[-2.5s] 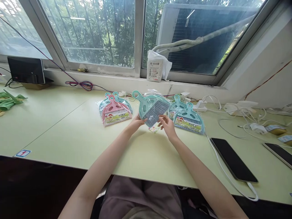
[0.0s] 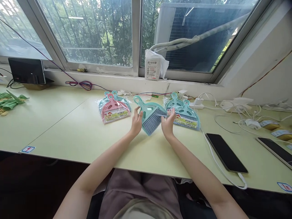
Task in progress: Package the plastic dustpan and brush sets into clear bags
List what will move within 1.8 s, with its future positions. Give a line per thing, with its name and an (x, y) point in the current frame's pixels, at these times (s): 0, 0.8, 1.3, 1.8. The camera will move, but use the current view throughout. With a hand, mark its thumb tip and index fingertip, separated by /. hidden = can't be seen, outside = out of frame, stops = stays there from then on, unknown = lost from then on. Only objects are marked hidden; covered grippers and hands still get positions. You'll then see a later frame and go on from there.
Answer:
teal plastic dustpan: (151, 116) (157, 124) (152, 126) (137, 126)
teal hand brush: (151, 116) (156, 123) (157, 123) (166, 119)
left hand: (142, 110)/(141, 107) (150, 116)/(151, 114) (149, 113)/(151, 111) (135, 117)/(136, 117)
right hand: (163, 115)/(169, 107) (155, 118)/(157, 117) (156, 116)/(159, 118) (166, 111)/(167, 114)

